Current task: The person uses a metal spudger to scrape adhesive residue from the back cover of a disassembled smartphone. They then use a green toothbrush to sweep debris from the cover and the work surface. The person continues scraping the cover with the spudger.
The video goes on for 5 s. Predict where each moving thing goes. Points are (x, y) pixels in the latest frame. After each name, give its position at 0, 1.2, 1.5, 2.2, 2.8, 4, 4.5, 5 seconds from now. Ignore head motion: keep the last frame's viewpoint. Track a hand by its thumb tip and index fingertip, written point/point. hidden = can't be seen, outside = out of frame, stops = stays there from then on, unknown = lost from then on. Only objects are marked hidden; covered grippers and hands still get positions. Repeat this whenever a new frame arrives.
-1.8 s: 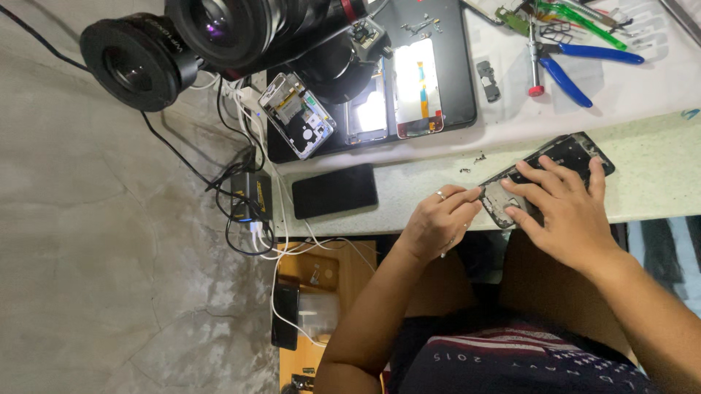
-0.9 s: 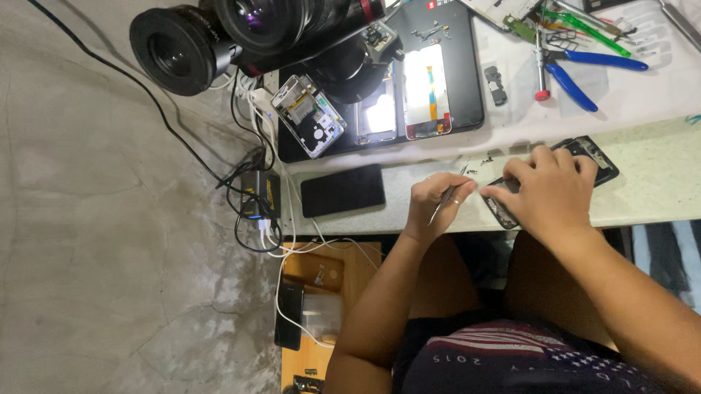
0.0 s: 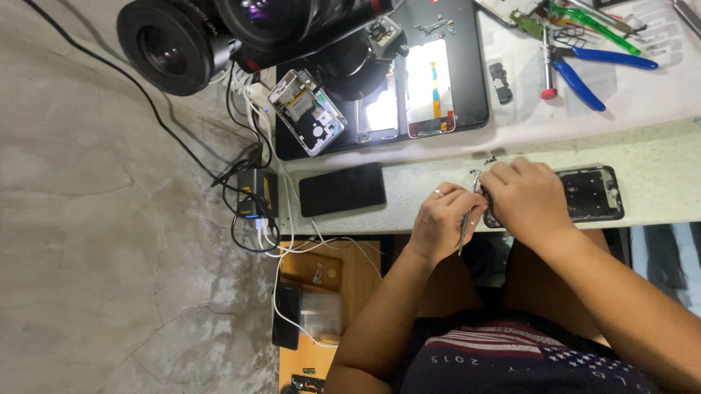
thin metal spudger: (468, 219) (465, 222) (469, 221) (480, 206) (485, 199) (427, 184) stops
green toothbrush: (600, 31) (600, 31) (600, 31) (600, 31) (600, 31) (648, 47) (448, 148) (447, 172)
left hand: (482, 207)/(480, 203) (490, 210)/(483, 201) (493, 217)/(488, 203) (482, 203)/(480, 196) (485, 184)/(474, 185) (470, 180)/(461, 186) (467, 174)/(470, 176) (444, 189)/(433, 180)
right hand: (491, 193)/(485, 181) (493, 191)/(494, 183) (493, 195)/(494, 186) (551, 215)/(572, 180) (563, 209)/(570, 192) (655, 80)/(662, 88) (532, 184)/(526, 185) (541, 192)/(558, 158)

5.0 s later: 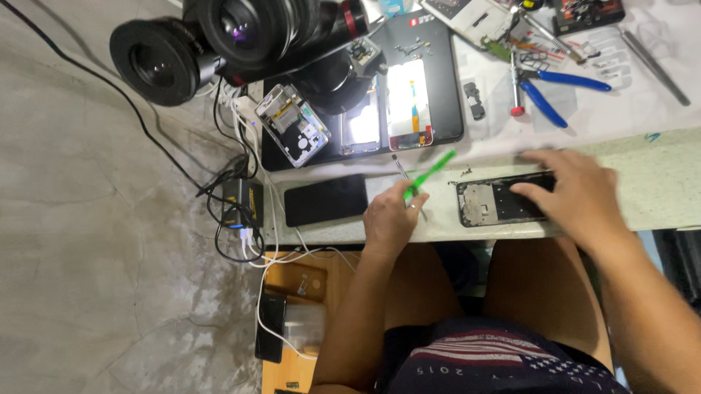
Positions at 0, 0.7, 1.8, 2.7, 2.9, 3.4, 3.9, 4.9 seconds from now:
black and silver phone cover: (513, 199) (536, 197) (553, 208) (569, 199) (575, 199) (568, 198) (562, 192) (561, 193)
green toothbrush: (425, 178) (494, 197) (483, 198) (472, 197) (475, 217) (477, 215) (514, 236) (510, 234)
left hand: (425, 195)/(414, 186) (480, 209)/(476, 203) (463, 214)/(462, 211) (465, 213)/(456, 216) (471, 224)/(464, 223) (470, 222)/(462, 224) (492, 244)/(483, 247) (492, 247)/(488, 246)
right hand: (517, 196)/(531, 163) (569, 197)/(570, 169) (585, 199)/(581, 186) (605, 204)/(605, 186) (607, 203)/(610, 184) (605, 204)/(611, 186) (600, 197)/(604, 182) (604, 201)/(601, 184)

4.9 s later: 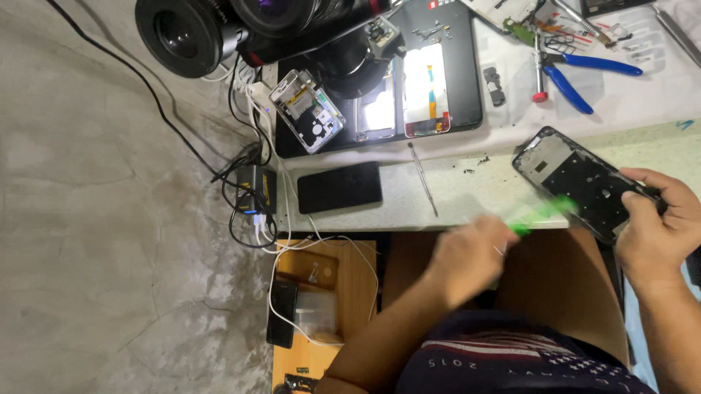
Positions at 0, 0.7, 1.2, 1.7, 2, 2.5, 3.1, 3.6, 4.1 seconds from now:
black and silver phone cover: (585, 184) (654, 188) (651, 192) (641, 196) (672, 187) (616, 203) (691, 186) (676, 185) (666, 177)
green toothbrush: (531, 223) (458, 192) (474, 180) (480, 170) (503, 150) (441, 184) (502, 206) (533, 178) (534, 208)
left hand: (508, 238)/(504, 237) (449, 204)/(440, 208) (467, 190)/(455, 194) (471, 183)/(454, 184) (491, 157)/(482, 158) (429, 192)/(418, 198) (487, 221)/(480, 224) (517, 211)/(515, 199) (515, 242)/(510, 236)
right hand: (630, 193)/(628, 176) (677, 210)/(673, 193) (694, 218)/(687, 199) (693, 219)/(684, 200) outside/(700, 203) (681, 227)/(666, 222) outside/(692, 230) (699, 225)/(686, 215) (695, 223)/(681, 212)

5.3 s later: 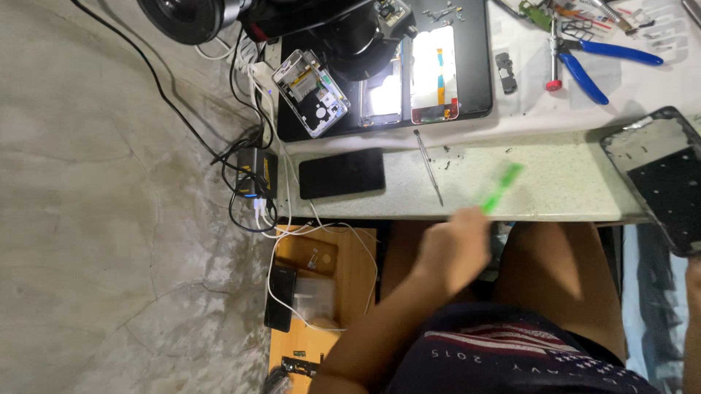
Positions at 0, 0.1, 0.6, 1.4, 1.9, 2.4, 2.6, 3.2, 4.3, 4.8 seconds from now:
black and silver phone cover: (664, 177) (651, 178) (581, 190) (548, 194) (555, 192) (562, 189) (563, 194) (543, 178) (524, 184) (517, 190)
green toothbrush: (494, 199) (517, 192) (450, 195) (484, 181) (506, 200) (484, 184) (482, 204) (533, 248) (492, 57) (508, 70)
left hand: (477, 225)/(473, 226) (494, 220)/(492, 215) (445, 213)/(436, 216) (477, 201)/(474, 205) (487, 224)/(486, 224) (478, 216)/(472, 216) (468, 225)/(464, 225) (500, 264)/(494, 262) (497, 92)/(497, 84) (422, 206)/(426, 195)
right hand: (683, 215)/(668, 206) (683, 215)/(667, 206) (631, 205)/(630, 188) (570, 208)/(623, 150) (575, 203)/(625, 150) (583, 200)/(620, 157) (586, 199)/(617, 159) (567, 190)/(584, 157) (526, 246)/(534, 211) (543, 213)/(548, 187)

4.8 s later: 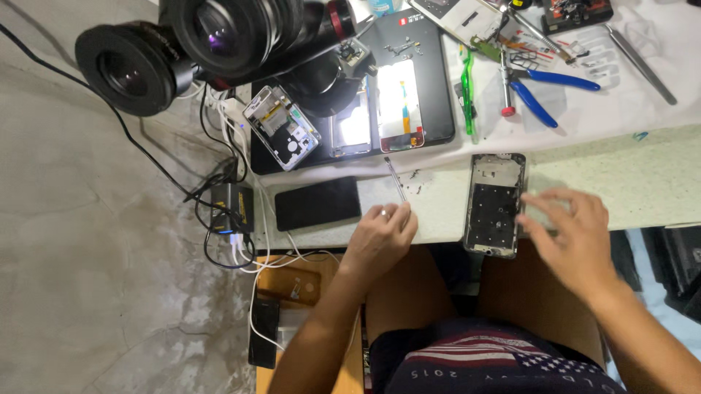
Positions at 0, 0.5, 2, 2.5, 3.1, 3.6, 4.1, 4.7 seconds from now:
black and silver phone cover: (495, 205) (496, 204) (498, 189) (497, 187) (500, 190) (500, 190) (503, 190) (506, 192)
thin metal spudger: (400, 188) (407, 190) (465, 260) (466, 259) (467, 258) (476, 256) (486, 254) (507, 228)
left hand: (404, 226)/(408, 215) (416, 224)/(409, 223) (486, 241)/(482, 240) (489, 242)/(487, 239) (488, 243)/(488, 240) (499, 238)/(493, 239) (501, 239)/(506, 230) (516, 215)/(528, 203)
right hand: (522, 225)/(525, 200) (526, 217)/(520, 189) (524, 200)/(534, 182) (523, 200)/(535, 182) (525, 201)/(534, 183) (530, 199)/(534, 183) (533, 200)/(536, 184) (536, 203)/(545, 178)

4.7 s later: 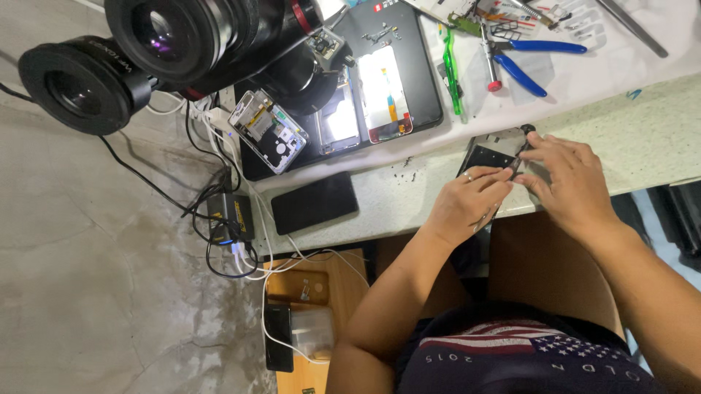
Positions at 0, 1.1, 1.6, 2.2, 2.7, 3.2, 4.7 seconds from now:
black and silver phone cover: (489, 175) (467, 189) (458, 194) (456, 192) (456, 195) stops
thin metal spudger: (487, 211) (479, 239) (471, 243) (465, 244) (468, 238) hidden hidden
left hand: (499, 198)/(509, 184) (484, 226)/(492, 208) (477, 226)/(477, 220) (474, 223)/(474, 219) (477, 216)/(477, 206) (476, 222)/(476, 214) (487, 196)/(481, 189)
right hand: (519, 183)/(526, 157) (495, 209)/(496, 142) (482, 217)/(482, 146) (483, 216)/(480, 146) (485, 214)/(478, 149) (484, 215)/(479, 148) (484, 214)/(493, 132)

